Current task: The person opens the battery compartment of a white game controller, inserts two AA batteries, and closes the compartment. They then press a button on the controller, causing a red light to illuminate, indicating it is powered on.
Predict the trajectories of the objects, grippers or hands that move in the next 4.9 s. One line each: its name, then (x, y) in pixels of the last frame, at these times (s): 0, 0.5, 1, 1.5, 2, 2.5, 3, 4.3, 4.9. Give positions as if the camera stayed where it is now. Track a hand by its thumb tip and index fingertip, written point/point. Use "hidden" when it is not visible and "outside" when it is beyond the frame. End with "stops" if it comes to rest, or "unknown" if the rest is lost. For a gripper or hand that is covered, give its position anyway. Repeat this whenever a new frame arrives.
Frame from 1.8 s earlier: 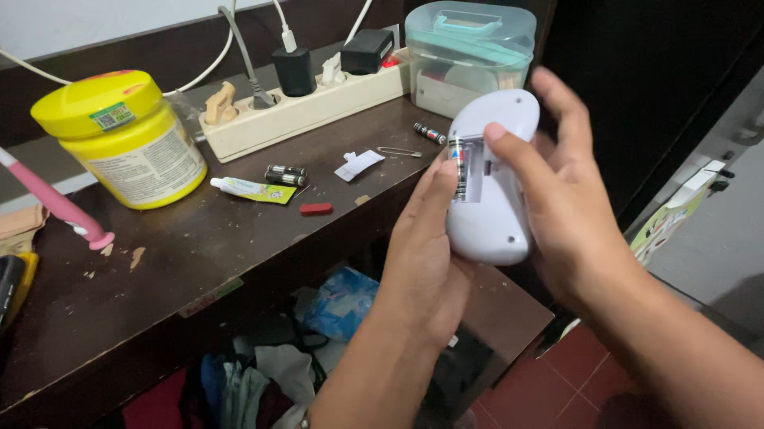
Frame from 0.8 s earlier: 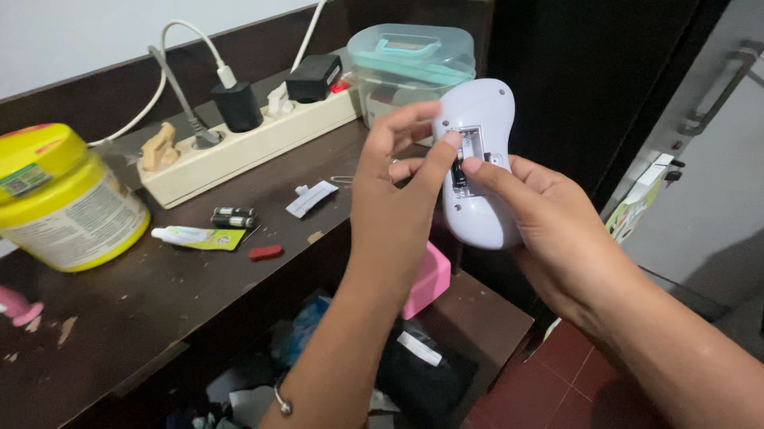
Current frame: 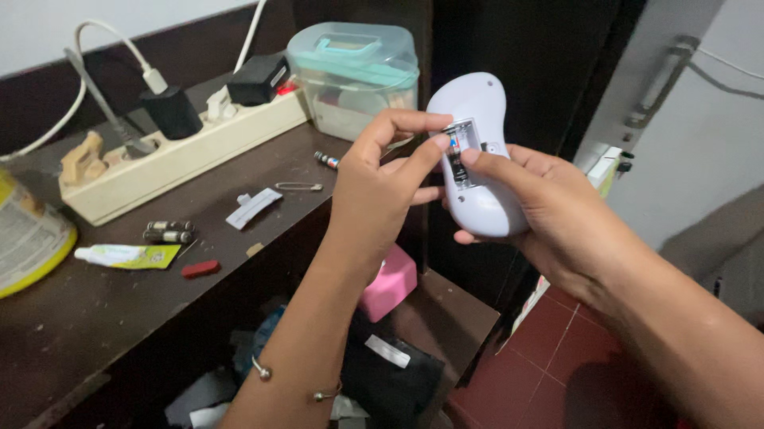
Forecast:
white game controller: (476, 155) (490, 185) (470, 207) (440, 212) (431, 186) (442, 186) (435, 184) (345, 182) (336, 184)
black AA battery: (456, 158) (467, 190) (448, 214) (419, 220) (414, 198) (423, 198) (418, 188) (315, 187) (310, 190)
left hand: (441, 144)/(444, 123) (461, 168)/(459, 163) (440, 195)/(435, 188) (411, 202)/(401, 199) (409, 194)/(390, 185) (417, 174)/(426, 155) (415, 168)/(433, 167) (301, 164)/(337, 158) (301, 169)/(328, 159)
right hand: (476, 150)/(455, 161) (482, 184)/(468, 186) (461, 208)/(446, 203) (429, 215)/(419, 213) (429, 193)/(416, 193) (430, 203)/(425, 189) (423, 191)/(413, 187) (364, 187)/(351, 154) (344, 197)/(334, 177)

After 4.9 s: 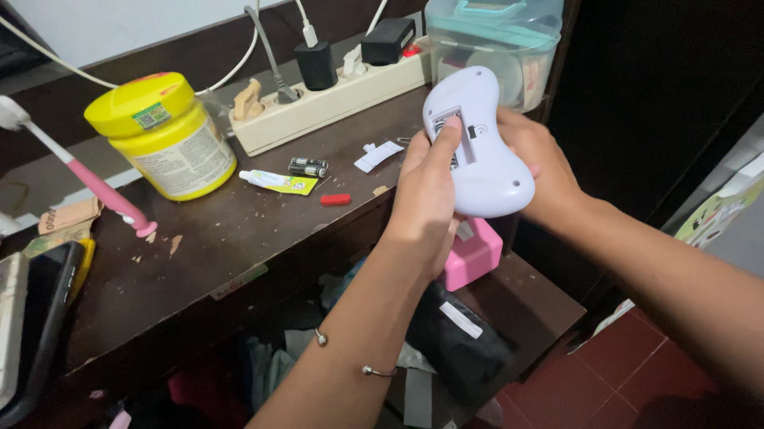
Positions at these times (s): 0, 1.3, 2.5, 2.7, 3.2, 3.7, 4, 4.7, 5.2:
white game controller: (475, 142) (479, 113) (485, 102) (495, 102) (512, 113) (529, 126) (545, 128) (562, 153) (611, 159)
black AA battery: (448, 144) (452, 115) (469, 99) (477, 97) (490, 107) (509, 118) (524, 119) (539, 140) (594, 136)
black AA battery: hidden (568, 46) (502, 114) (508, 108) (515, 104) (535, 114) (550, 115) (564, 140) (624, 147)
left hand: (449, 121)/(468, 118) (465, 110)/(465, 89) (488, 88)/(461, 71) (500, 104)/(465, 81) (509, 121)/(496, 95) (526, 137)/(514, 106) (547, 137)/(531, 101) (552, 155)/(534, 100) (630, 159)/(617, 90)
right hand: (473, 158)/(465, 139) (602, 43)/(605, 32) (518, 142)/(522, 119) (525, 137)/(534, 124) (539, 137)/(546, 118) (552, 144)/(554, 133) (568, 145)/(568, 135) (570, 169)/(568, 158) (659, 126)/(638, 121)

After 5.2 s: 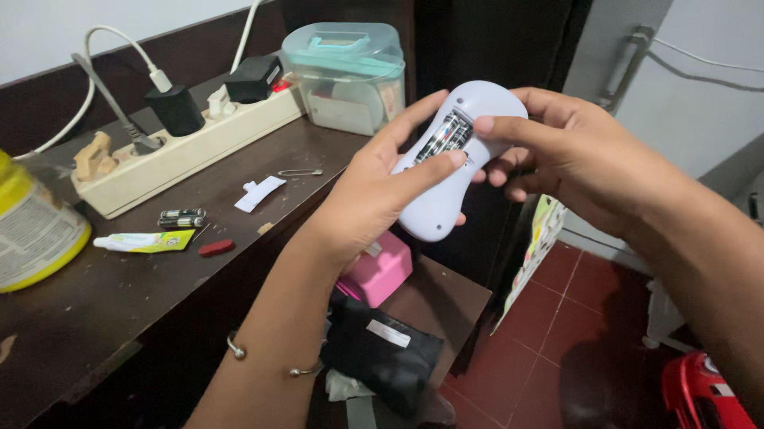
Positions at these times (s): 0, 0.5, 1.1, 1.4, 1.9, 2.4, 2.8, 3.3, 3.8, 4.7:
white game controller: (455, 155) (495, 139) (440, 156) (445, 167) (386, 204) (317, 213) (289, 230) (255, 279) (211, 338) outside
black AA battery: (437, 138) (490, 118) (433, 138) (439, 150) (377, 189) (303, 199) (272, 218) (236, 266) (189, 326) outside
black AA battery: (449, 145) (494, 133) (437, 151) (443, 163) (381, 201) (311, 210) (282, 227) (249, 276) (204, 335) outside
blue plastic packet: (272, 323) (272, 323) (272, 323) (272, 323) (272, 323) (272, 323) (272, 323) (288, 356) (294, 355) (298, 345)
left hand: (459, 154)/(444, 97) (458, 137)/(459, 117) (400, 174)/(401, 127) (405, 195)/(407, 138) (349, 234)/(347, 184) (282, 253)/(270, 199) (257, 272)/(241, 220) (224, 332)/(200, 273) (170, 402)/(153, 329) outside
right hand: (480, 122)/(470, 120) (541, 125)/(527, 123) (548, 81)/outside (550, 80)/(603, 5) (446, 227)/(459, 170) (406, 328)/(361, 292) (412, 323)/(379, 290) (344, 381)/(293, 368) (360, 381)/(314, 366) outside

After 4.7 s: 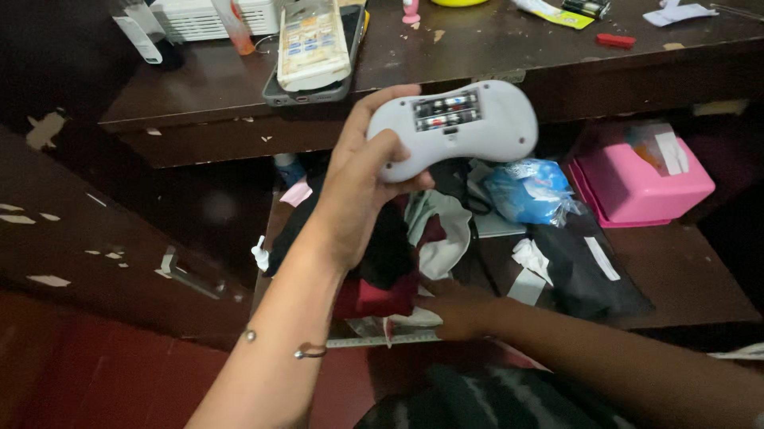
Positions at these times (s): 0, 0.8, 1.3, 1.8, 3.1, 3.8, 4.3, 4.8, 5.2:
white game controller: (451, 126) (255, 169) (191, 186) (288, 153) (687, 6) outside outside outside (745, 26)
black AA battery: (445, 105) (241, 150) (173, 169) (277, 134) outside outside outside outside outside
black AA battery: (448, 119) (248, 162) (182, 181) (284, 148) outside outside outside outside (761, 16)
bundle of black and red clothes: (370, 250) (320, 260) (312, 260) (335, 250) (370, 187) stops
left hand: (399, 149)/(415, 93) (204, 212)/(209, 143) (138, 235)/(136, 165) (240, 192)/(243, 124) (634, 17)/outside outside outside outside (735, 9)/outside
right hand: (441, 334)/(407, 298) (388, 235)/(391, 183) (355, 254)/(346, 205) (385, 249)/(364, 209) outside outside outside outside outside

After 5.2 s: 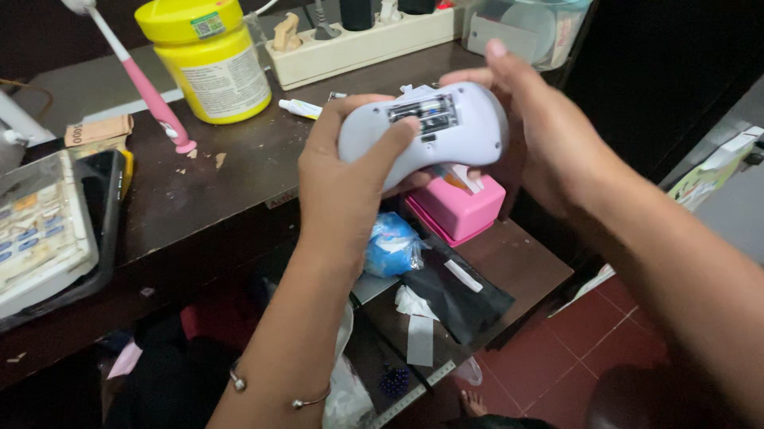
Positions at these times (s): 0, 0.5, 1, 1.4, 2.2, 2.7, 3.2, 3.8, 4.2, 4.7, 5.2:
white game controller: (423, 131) (385, 135) (418, 155) (354, 209) (310, 223) (321, 213) (353, 163) (369, 155) (387, 149) (335, 139) (314, 169)
black AA battery: (420, 110) (374, 116) (406, 136) (343, 187) (298, 204) (312, 193) (342, 144) (356, 136) (388, 128) hidden hidden
black AA battery: (427, 123) (381, 130) (410, 150) (347, 201) (305, 218) (319, 207) (352, 158) (366, 152) hidden hidden hidden
white battery cover: (415, 91) (431, 92) (449, 94) (396, 146) (393, 157) (450, 117) (407, 153) (411, 148) (419, 131) (344, 118) (324, 153)
left hand: (408, 125)/(391, 109) (344, 123)/(342, 126) (364, 136)/(376, 141) (303, 189)/(318, 190) (254, 206)/(270, 204) (273, 196)/(284, 195) (298, 167)/(310, 145) (320, 178)/(312, 138) (373, 179)/(356, 117) (320, 155)/(293, 110) (293, 170)/(280, 143)
right hand: (492, 61)/(444, 90) (425, 134)/(411, 103) (452, 121)/(450, 94) (390, 168)/(398, 145) (389, 170)/(373, 116) (438, 126)/(439, 124) (417, 171)/(420, 163) (422, 166)/(429, 168) (439, 152)/(439, 155) (373, 146)/(373, 152) (368, 148)/(373, 168)

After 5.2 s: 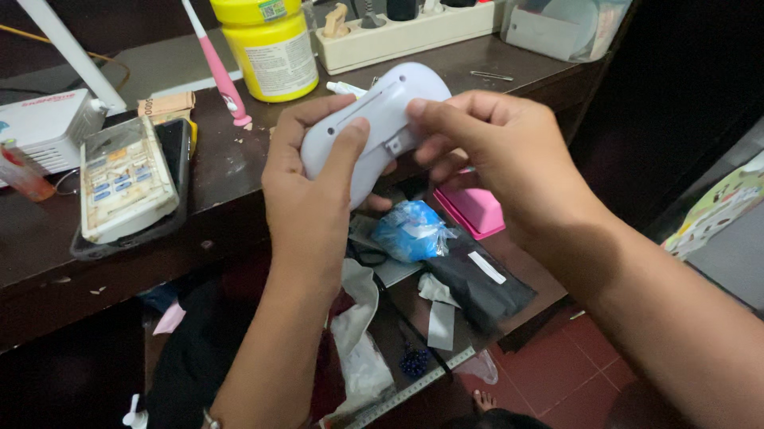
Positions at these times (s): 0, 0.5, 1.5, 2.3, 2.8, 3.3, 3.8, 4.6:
white game controller: (375, 129) (432, 101) (496, 77) (492, 74) (488, 75) (477, 82) (477, 105) (476, 103)
white battery cover: (380, 120) (428, 82) (503, 47) (490, 51) (491, 52) (478, 62) (474, 92) (483, 89)
left hand: (358, 126)/(347, 105) (407, 78)/(404, 55) (491, 65)/(468, 25) (481, 67)/(460, 33) (481, 69)/(459, 32) (468, 71)/(450, 40) (453, 108)/(430, 85) (449, 99)/(429, 72)
right hand: (423, 112)/(424, 134) (474, 63)/(452, 25) (544, 49)/(534, 11) (529, 75)/(529, 14) (532, 73)/(530, 13) (516, 79)/(516, 24) (513, 94)/(512, 55) (515, 99)/(508, 72)

